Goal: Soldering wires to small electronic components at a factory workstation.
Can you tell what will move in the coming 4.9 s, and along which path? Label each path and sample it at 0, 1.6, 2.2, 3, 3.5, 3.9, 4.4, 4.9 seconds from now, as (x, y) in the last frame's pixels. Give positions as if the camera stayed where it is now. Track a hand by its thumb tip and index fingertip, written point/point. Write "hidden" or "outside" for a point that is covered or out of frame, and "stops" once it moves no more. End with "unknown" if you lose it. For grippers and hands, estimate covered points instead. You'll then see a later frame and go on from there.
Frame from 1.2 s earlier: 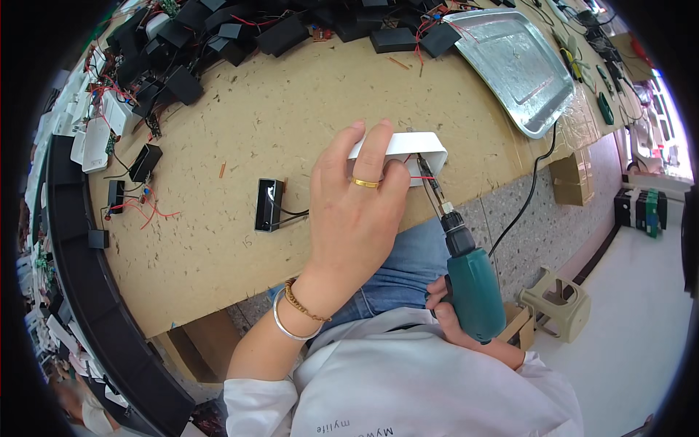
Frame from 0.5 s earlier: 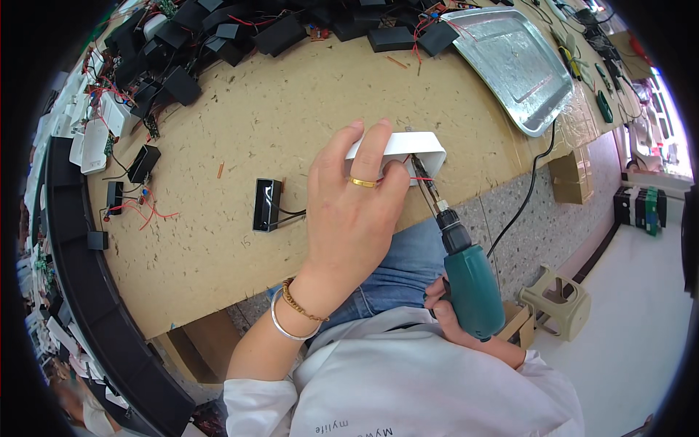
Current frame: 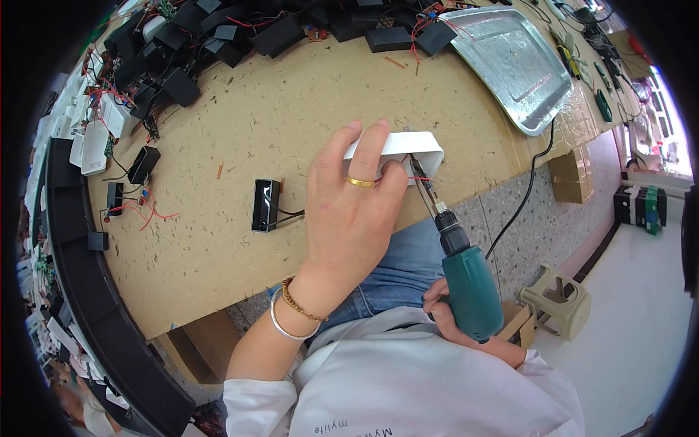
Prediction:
green soldering gun: (466, 276) (468, 278) (469, 275) (474, 282) (476, 288) (494, 300) (486, 295) (471, 294)
white plastic housing: hidden hidden (398, 153) (397, 152) (396, 151) (386, 150) (384, 150) (378, 150)
right hand: (422, 306)/(429, 291) (427, 303)/(433, 290) (426, 304)/(432, 289) (429, 307)/(433, 299) (436, 310)/(438, 298) (449, 324)/(454, 288) (441, 313)/(446, 289) (426, 321)/(440, 290)

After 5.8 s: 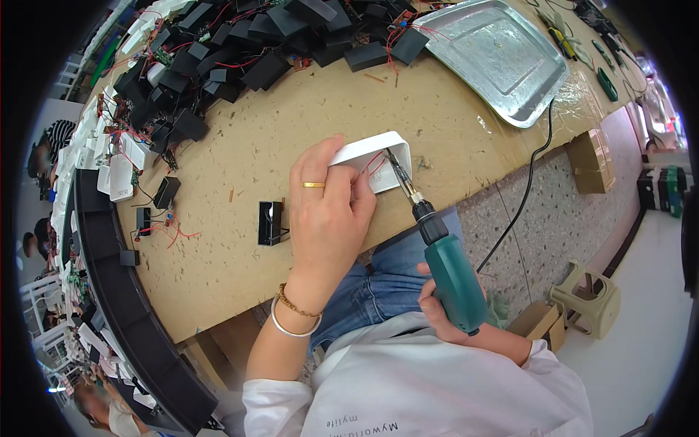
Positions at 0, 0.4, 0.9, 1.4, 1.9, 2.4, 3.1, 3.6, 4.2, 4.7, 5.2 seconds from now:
green soldering gun: (450, 268) (452, 264) (456, 261) (458, 261) (458, 262) (457, 269) (461, 268) (463, 267) (478, 283) (486, 288) (487, 284)
right hand: (413, 304)/(435, 268) (413, 298)/(433, 265) (418, 299)/(432, 273) (419, 299)/(434, 277) (418, 301)/(432, 278) (421, 304)/(435, 272) (418, 301)/(431, 274) (421, 300)/(434, 275) (431, 314)/(438, 282) (443, 323)/(447, 290) (439, 322)/(449, 282)

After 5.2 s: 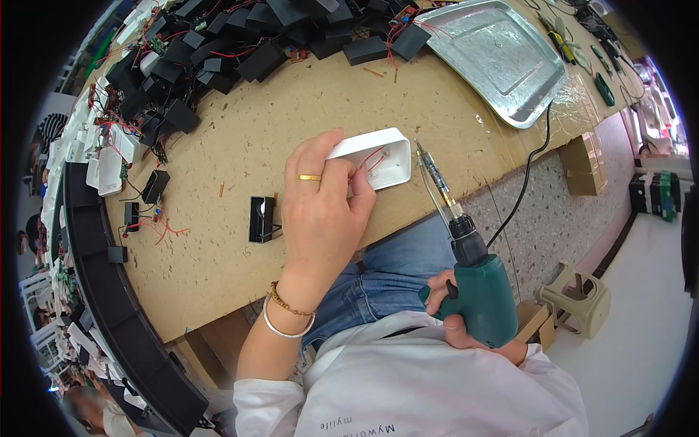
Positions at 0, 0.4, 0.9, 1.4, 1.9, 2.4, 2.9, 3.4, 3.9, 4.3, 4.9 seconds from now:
green soldering gun: (483, 284) (481, 282) (487, 276) (492, 238) (466, 212) (480, 213) (456, 225) (471, 232) (471, 226) (471, 228) (510, 211)
white plastic housing: (368, 160) (368, 160) (368, 156) (37, 223) hidden hidden hidden hidden hidden hidden hidden
white plastic housing: (109, 170) (109, 170) (109, 170) (109, 170) (109, 170) (118, 173) (105, 140) (328, 150) stops
black box with wired circuit board: (261, 219) (261, 219) (261, 219) (115, 309) hidden hidden hidden hidden hidden hidden hidden
black box with wired circuit board: (155, 186) (155, 186) (155, 186) (155, 186) (155, 186) (155, 186) (153, 189) (165, 164) (221, 62) outside hidden
right hand: (434, 322)/(444, 282) (433, 321)/(445, 278) (451, 328)/(445, 272) (468, 270)/(462, 231) (438, 246)/(433, 206) (446, 245)/(445, 207) (427, 272)/(420, 217) (442, 275)/(431, 225) (441, 276)/(431, 220) (443, 270)/(433, 231) (481, 244)/(469, 202)

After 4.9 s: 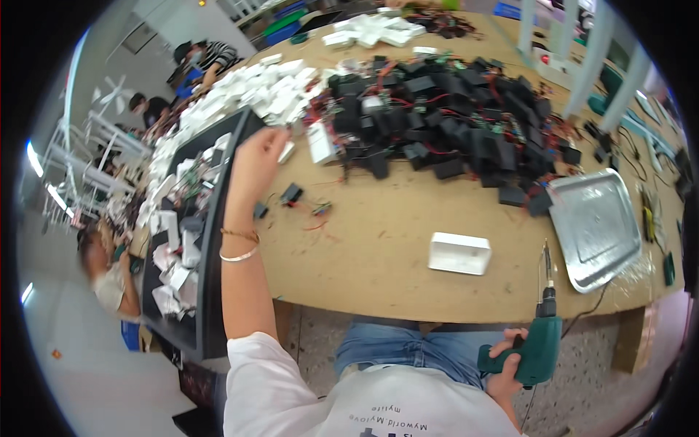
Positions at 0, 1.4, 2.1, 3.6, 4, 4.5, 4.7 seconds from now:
green soldering gun: (541, 343) (503, 298) (544, 298) (523, 376) (515, 376) (506, 374) (496, 367)
black box with wired circuit board: (292, 194) (410, 271) (453, 306) hidden hidden (379, 297) (382, 297)
left hand: (288, 139)/(286, 136) (431, 278)/(422, 262) (445, 311)/(454, 306) (450, 267)/(443, 266) stops
right hand: (512, 356)/(519, 328) (437, 318)/(463, 289) (473, 302)/(496, 281) (479, 358)/(494, 349) (466, 366)/(484, 350) (462, 366)/(470, 355) (460, 367)/(473, 353)

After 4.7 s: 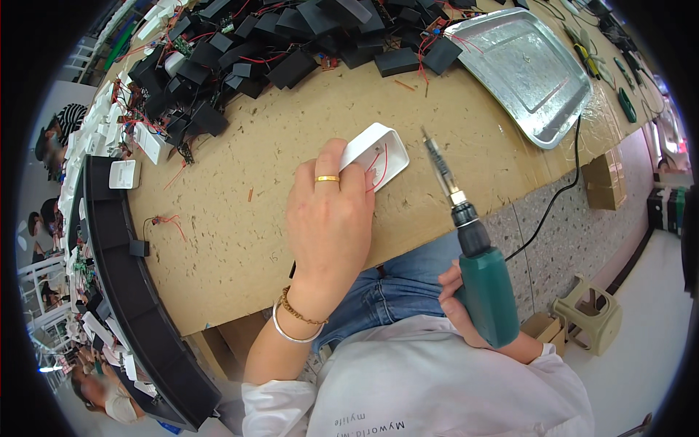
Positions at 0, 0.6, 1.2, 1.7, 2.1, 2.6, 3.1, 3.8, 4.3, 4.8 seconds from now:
green soldering gun: (485, 282) (483, 285) (464, 254) (467, 247) (472, 238) (476, 236) stops
left hand: (361, 188)/(354, 181) (357, 172)/(351, 170) stops
right hand: (441, 300)/(448, 276) (442, 315)/(449, 286) (430, 296)/(449, 254) (431, 295)/(447, 252) (442, 283)/(449, 254) (450, 289)/(444, 247) (444, 286)/(444, 267) (453, 286)/(448, 250) unknown

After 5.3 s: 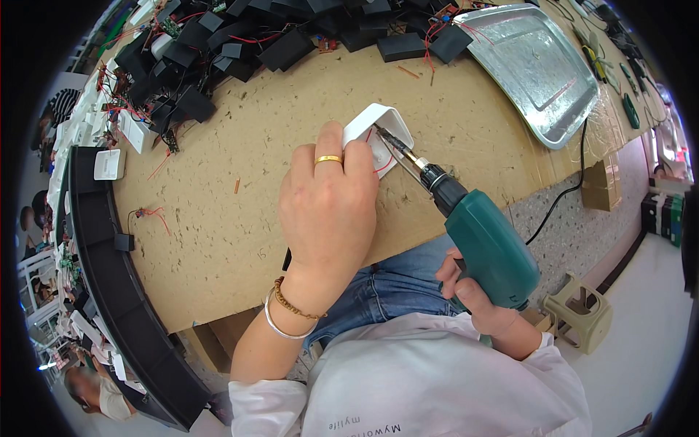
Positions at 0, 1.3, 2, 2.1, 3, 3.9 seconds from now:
green soldering gun: (483, 235) (504, 258) (511, 256) (506, 258) (496, 256) (491, 247)
left hand: (358, 161)/(349, 168) (359, 164)/(350, 164) (384, 177)/(366, 172) (383, 175)/(365, 171) (368, 173)/(368, 167) (377, 182)/(372, 170)
right hand: (452, 288)/(446, 248) (476, 324)/(463, 265) (482, 312)/(471, 262) (476, 308)/(469, 264) (465, 300)/(461, 268) (463, 296)/(457, 255)

